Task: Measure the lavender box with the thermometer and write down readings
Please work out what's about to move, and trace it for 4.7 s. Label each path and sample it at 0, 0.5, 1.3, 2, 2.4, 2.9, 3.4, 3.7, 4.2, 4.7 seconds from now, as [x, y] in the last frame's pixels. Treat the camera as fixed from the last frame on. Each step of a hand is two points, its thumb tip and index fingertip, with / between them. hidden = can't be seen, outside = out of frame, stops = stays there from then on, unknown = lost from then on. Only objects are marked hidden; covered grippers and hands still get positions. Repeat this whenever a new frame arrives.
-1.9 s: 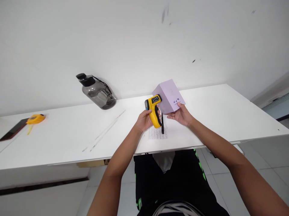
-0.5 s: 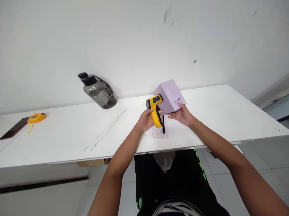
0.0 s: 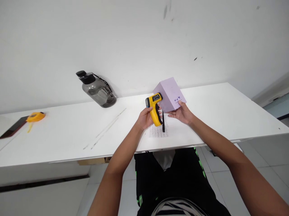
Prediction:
yellow and black infrared thermometer: [154, 107] [154, 107] [154, 108] [154, 107] [153, 107] [154, 108] [153, 106] [146, 105] [139, 100] [142, 102]
lavender box: [170, 94] [170, 95] [170, 95] [170, 95] [170, 95] [170, 95] [169, 95] [169, 95] [176, 95] [178, 96]
left hand: [153, 107]/[158, 104] [152, 107]/[158, 105] [152, 107]/[157, 105] [152, 107]/[157, 105] [152, 107]/[157, 106] [152, 108]/[158, 105] [152, 108]/[157, 103] [147, 107]/[150, 101] [145, 105]/[138, 100] [146, 108]/[137, 98]
right hand: [177, 100]/[170, 101] [177, 100]/[170, 101] [176, 100]/[170, 101] [176, 100]/[170, 101] [176, 100]/[169, 101] [176, 100]/[169, 101] [176, 101]/[170, 101] [178, 99]/[171, 101] [173, 105]/[185, 92] [176, 104]/[186, 93]

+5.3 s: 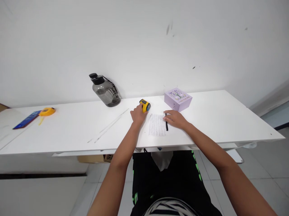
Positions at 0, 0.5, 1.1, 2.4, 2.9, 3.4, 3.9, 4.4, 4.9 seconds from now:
black pen: [166, 122] [172, 120] [176, 114] [174, 117] stops
left hand: [147, 112]/[144, 104] [149, 110]/[144, 106] [165, 122]/[166, 116] [161, 119]/[161, 113] stops
right hand: [163, 118]/[163, 121] [169, 117]/[166, 117] [169, 111]/[173, 112] [161, 118]/[164, 122] [161, 118]/[165, 123] stops

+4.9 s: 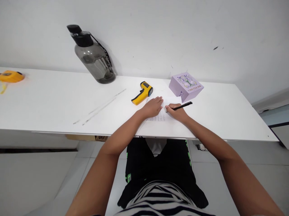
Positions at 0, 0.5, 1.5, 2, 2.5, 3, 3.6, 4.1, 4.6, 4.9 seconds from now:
yellow and black infrared thermometer: [143, 93] [143, 93] [143, 93] [148, 91] [144, 91] [144, 89] [147, 83] [154, 88] [157, 92] [158, 94]
lavender box: [186, 87] [186, 87] [186, 87] [185, 88] [183, 86] [187, 85] [194, 77] [194, 77] [181, 82] [180, 83]
black pen: [180, 107] [180, 106] [169, 106] [162, 106] stops
left hand: [162, 107]/[163, 101] [162, 107]/[163, 101] [163, 104]/[164, 98] [152, 90]/[151, 87] [149, 96]/[141, 92] [149, 95]/[142, 96] [150, 88]/[146, 92] [158, 92]/[158, 90] [163, 99]/[162, 94] [164, 100]/[164, 97]
right hand: [165, 106]/[169, 113] [166, 106]/[169, 113] [174, 101]/[173, 95] [183, 92]/[202, 82] [179, 96]/[196, 84] [186, 92]/[200, 84] [209, 85]/[195, 85] [205, 87]/[196, 85] [188, 92]/[183, 88] [187, 92]/[181, 89]

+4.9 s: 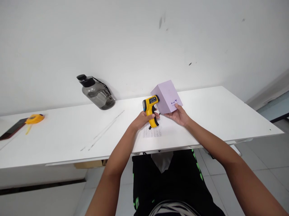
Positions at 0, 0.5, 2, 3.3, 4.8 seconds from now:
left hand: [155, 115]/[156, 111] [156, 115]/[157, 110] [156, 114]/[158, 111] [160, 118]/[161, 110] [159, 116]/[160, 111]
right hand: [174, 103]/[170, 101] [174, 102]/[168, 103] [173, 104]/[169, 102] [180, 109]/[175, 99] [179, 107]/[175, 100]

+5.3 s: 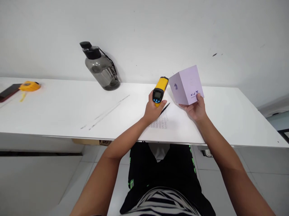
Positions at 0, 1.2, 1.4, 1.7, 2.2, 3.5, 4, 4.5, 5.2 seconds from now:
yellow and black infrared thermometer: [159, 92] hidden hidden [153, 92] [148, 94] [147, 96] stops
lavender box: [186, 85] [188, 85] [190, 84] [196, 87] [197, 91] stops
black pen: [164, 109] [164, 109] [164, 109] [164, 109] [164, 109] [180, 96] [177, 121] [181, 113] [178, 114]
right hand: [198, 93]/[191, 89] [197, 93]/[191, 91] [198, 93]/[195, 90] [192, 99]/[205, 87] [191, 98]/[206, 90] [183, 102]/[180, 99] [168, 114]/[170, 102] [166, 113]/[169, 118] [165, 115]/[171, 120]

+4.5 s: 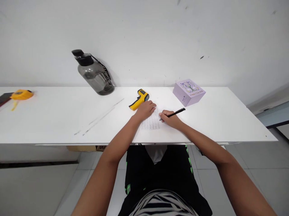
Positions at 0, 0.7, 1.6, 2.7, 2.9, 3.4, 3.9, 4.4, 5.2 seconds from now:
black pen: [173, 114] [171, 115] [171, 114] [171, 115] [170, 114] [171, 118] [161, 113] stops
left hand: [154, 108]/[156, 107] [154, 107]/[156, 106] [154, 108]/[156, 103] [155, 107]/[155, 105] [154, 107]/[155, 105] [154, 107]/[155, 106] [153, 105]/[154, 105] [143, 102]/[134, 95] [143, 102]/[139, 100]
right hand: [158, 115]/[162, 119] [158, 116]/[164, 121] [158, 116]/[165, 120] [159, 115]/[166, 119] [159, 115]/[164, 119] [161, 113]/[163, 115] [174, 102]/[172, 97] [182, 99]/[194, 91] [184, 99]/[198, 91]

